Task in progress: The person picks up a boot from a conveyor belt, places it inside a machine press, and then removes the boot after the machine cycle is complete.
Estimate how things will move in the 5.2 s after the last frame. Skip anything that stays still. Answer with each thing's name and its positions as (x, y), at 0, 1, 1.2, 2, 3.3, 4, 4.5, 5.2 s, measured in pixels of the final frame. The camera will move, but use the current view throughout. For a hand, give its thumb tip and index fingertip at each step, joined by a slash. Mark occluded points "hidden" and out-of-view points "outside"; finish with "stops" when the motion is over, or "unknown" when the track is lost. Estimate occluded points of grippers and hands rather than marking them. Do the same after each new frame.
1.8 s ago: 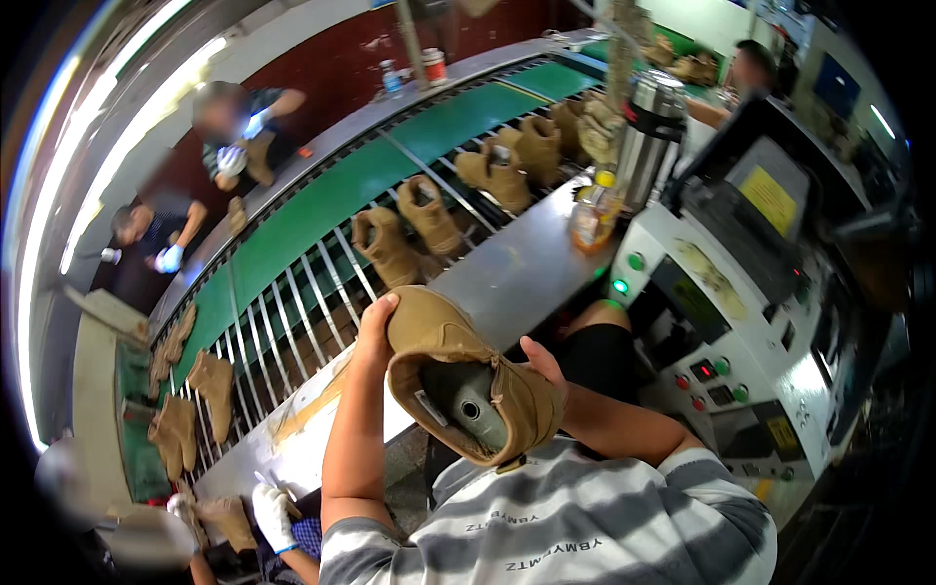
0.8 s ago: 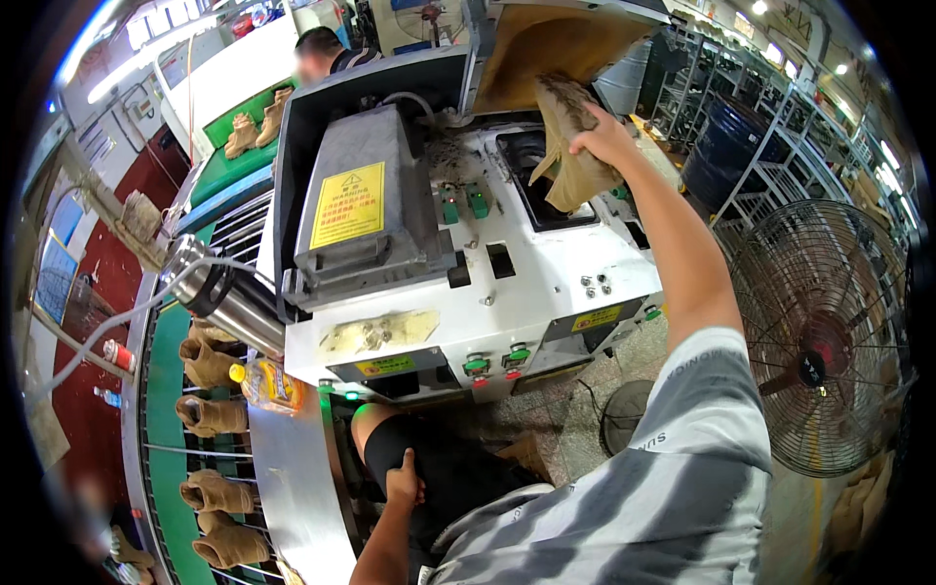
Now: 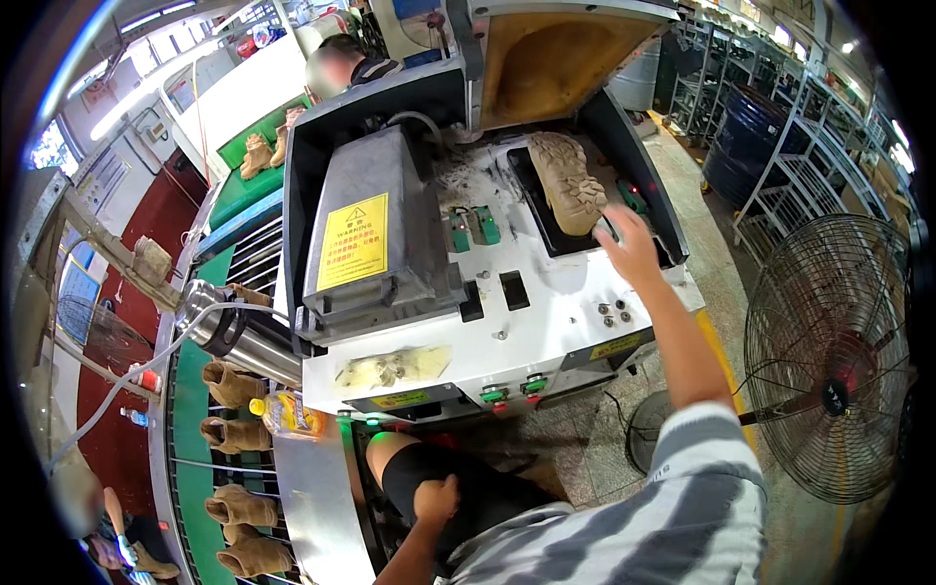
tan suede boot: hidden hidden (364, 251) (376, 228) (259, 571) (263, 555) stops
tan suede boot: outside outside outside outside outside outside outside (352, 566)
left hand: (456, 471)/(458, 495) (341, 486)/(345, 487) (334, 509)/(340, 511) (336, 508)/(342, 509) (280, 569)/(272, 577) outside outside outside
right hand: (609, 233)/(616, 217) (444, 440)/(444, 434) (383, 334)/(386, 303) (393, 291)/(420, 234) (411, 557)/(402, 547) (420, 503)/(418, 503) (413, 510)/(413, 508) (372, 560)/(346, 527)

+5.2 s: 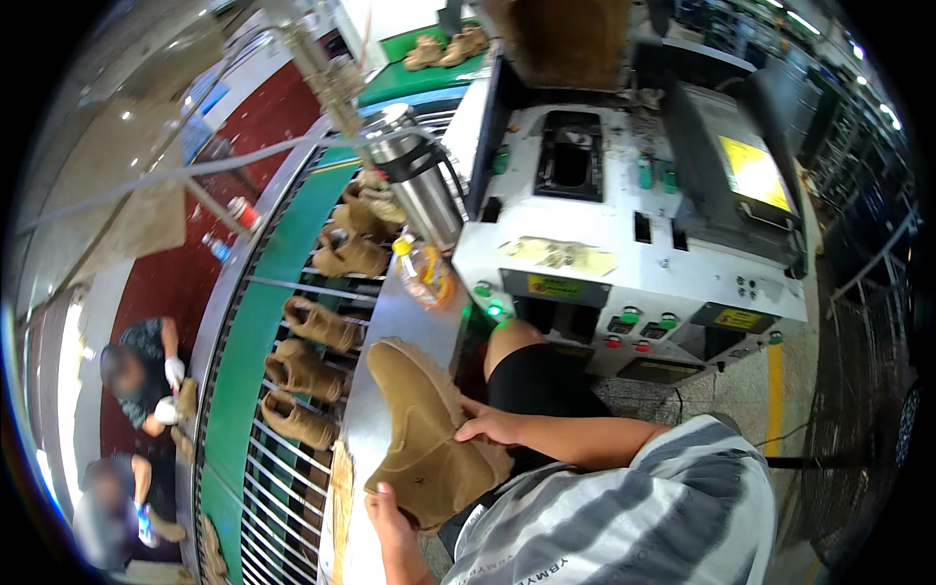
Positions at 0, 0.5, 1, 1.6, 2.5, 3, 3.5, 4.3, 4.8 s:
tan suede boot: hidden hidden hidden (733, 178) (738, 170) (743, 164) (718, 249) (274, 481) (286, 446)
tan suede boot: (431, 436) (588, 163) (577, 141) (571, 141) (569, 139) hidden hidden hidden hidden
left hand: (379, 482)/(390, 467) (400, 417)/(408, 430) (404, 432)/(413, 444) (400, 432)/(410, 443) (453, 350)/(461, 348) (406, 406)/(409, 407) (493, 400)/(487, 371) (282, 485)/(274, 486) (335, 445)/(313, 462)
right hand: (455, 437)/(435, 398) (601, 167)/(623, 130) (565, 123)/(591, 95) (566, 133)/(586, 123) (742, 198)/(759, 186) (746, 183)/(774, 158) (683, 296)/(701, 265) outside outside

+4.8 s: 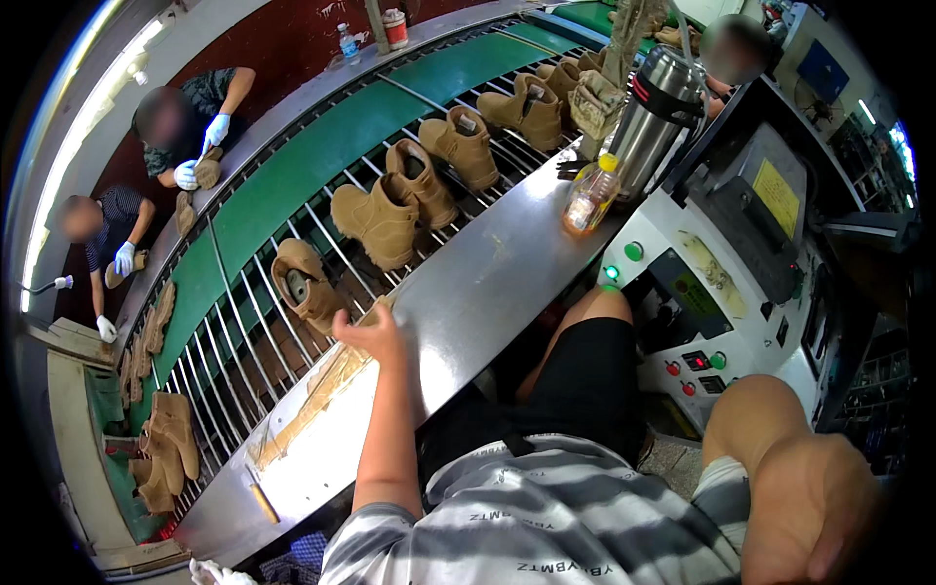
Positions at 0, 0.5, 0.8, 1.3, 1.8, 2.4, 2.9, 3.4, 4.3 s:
tan suede boot: (374, 222) (382, 202) (356, 206) (364, 230) (363, 228) (384, 216) stops
left hand: (376, 301)/(339, 307) (417, 224)/(373, 202) (365, 217)/(345, 205) (374, 248)/(349, 247) (391, 259)/(361, 254) (437, 307)/(417, 291) (432, 359)/(413, 342) (444, 357)/(416, 343) (351, 328)/(355, 329)
right hand: outside (784, 497)/(775, 490) (820, 440)/(810, 429) (803, 324)/(802, 317) (766, 345)/(767, 345) (759, 347)/(763, 350) (754, 345)/(756, 342) (755, 346)/(757, 338) (440, 312)/(445, 307)

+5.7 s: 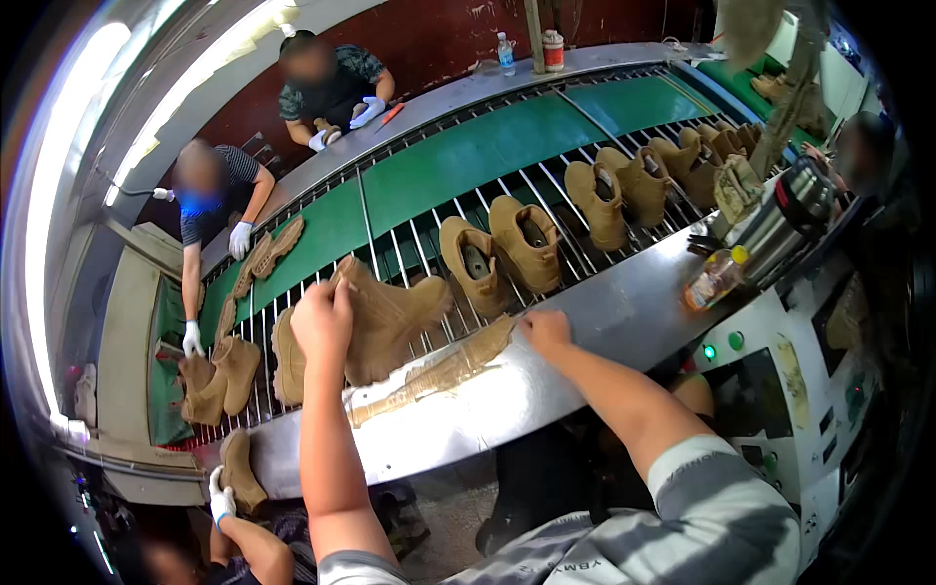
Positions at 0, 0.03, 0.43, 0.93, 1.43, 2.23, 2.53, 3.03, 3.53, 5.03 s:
tan suede boot: hidden hidden (847, 306) (847, 306) (847, 306) (847, 306) (847, 306) (847, 306) (847, 306) (481, 357)
tan suede boot: (386, 319) (385, 337) (576, 402) (725, 484) (811, 512) (868, 442) (877, 446) (872, 450) (872, 450) hidden
left hand: (345, 278)/(337, 292) (339, 298)/(332, 315) (542, 542)/(526, 523) (684, 515)/(731, 467) (776, 514)/(804, 494) (582, 369)/(575, 368) (644, 390)/(641, 388) (750, 482)/(747, 482) (586, 373)/(585, 372) (455, 398)/(453, 364)
right hand: (518, 331)/(523, 331) (510, 333)/(511, 332) (617, 377)/(550, 383) (746, 458)/(709, 445) (811, 525)/(821, 487) (873, 425)/(887, 427) (862, 457)/(873, 457) (761, 560)/(755, 564) (801, 367)/(821, 351) (666, 426)/(667, 412)

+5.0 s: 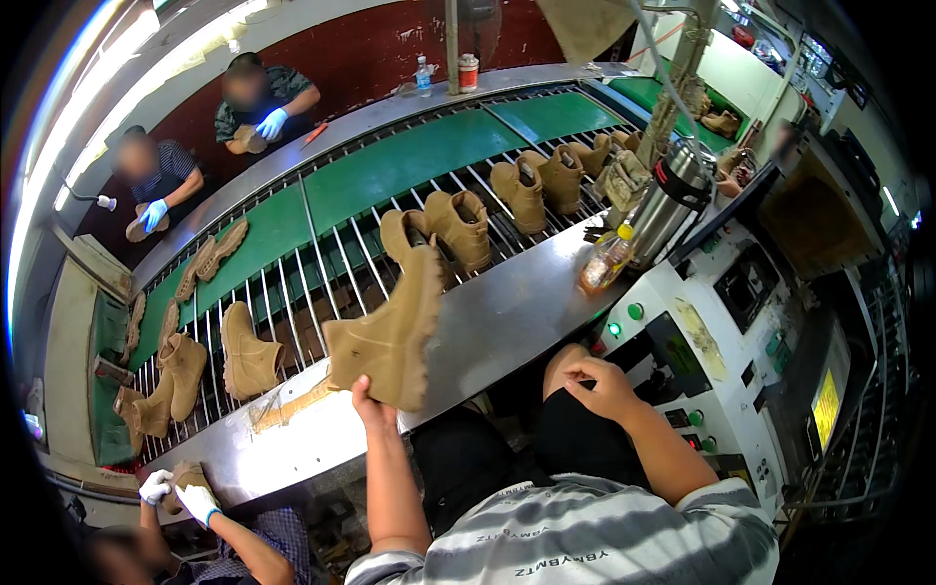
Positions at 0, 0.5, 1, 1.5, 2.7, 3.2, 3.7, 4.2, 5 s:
tan suede boot: (389, 336) (363, 267) (394, 265) stops
tan suede boot: (249, 354) (249, 354) (250, 343) (264, 310) (683, 343) hidden hidden hidden (704, 344)
left hand: (367, 375)/(366, 347) (381, 299)/(356, 284) (286, 357)/(272, 360) (222, 301)/(229, 302) (577, 374)/(577, 352) unknown
right hand: (569, 385)/(569, 373) (495, 391)/(496, 389) (452, 365)/(457, 363) (433, 352)/(442, 351) (656, 383)/(677, 304) (703, 319)/(691, 266) (765, 278)/(775, 283) (760, 285)/(768, 285) (712, 368)/(740, 324)

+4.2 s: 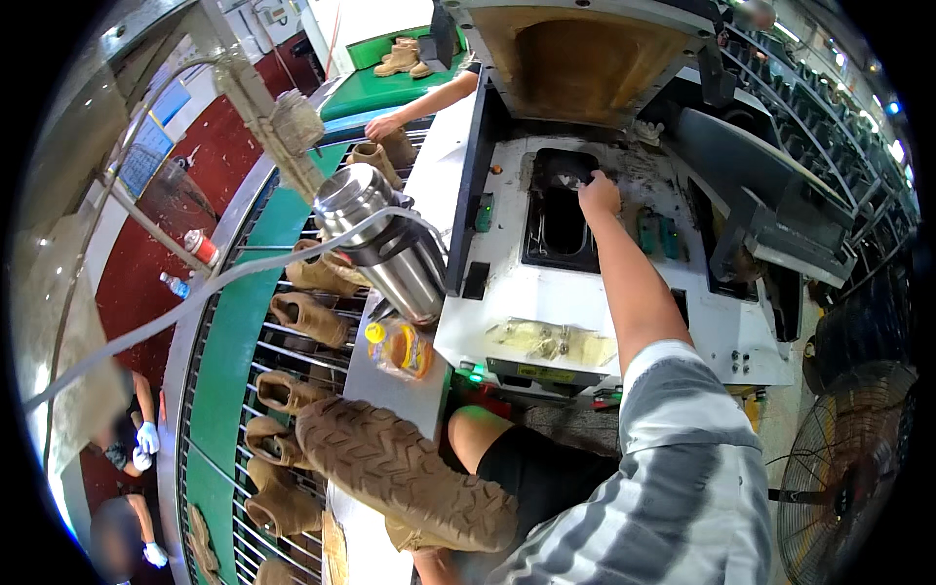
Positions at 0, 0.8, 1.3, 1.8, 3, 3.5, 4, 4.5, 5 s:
tan suede boot: (743, 260) (743, 260) (743, 260) (743, 260) (742, 227) (775, 225) (674, 386) outside (269, 503)
tan suede boot: hidden (540, 414) (585, 177) (566, 193) (564, 194) hidden hidden hidden hidden
right hand: (582, 183)/(592, 172) (575, 421)/(579, 316) (578, 160)/(603, 124) (556, 186)/(588, 160) (730, 249)/(755, 221) (754, 267)/(787, 243) (672, 440)/(681, 382) (522, 551)/(499, 532) (464, 528)/(455, 517)

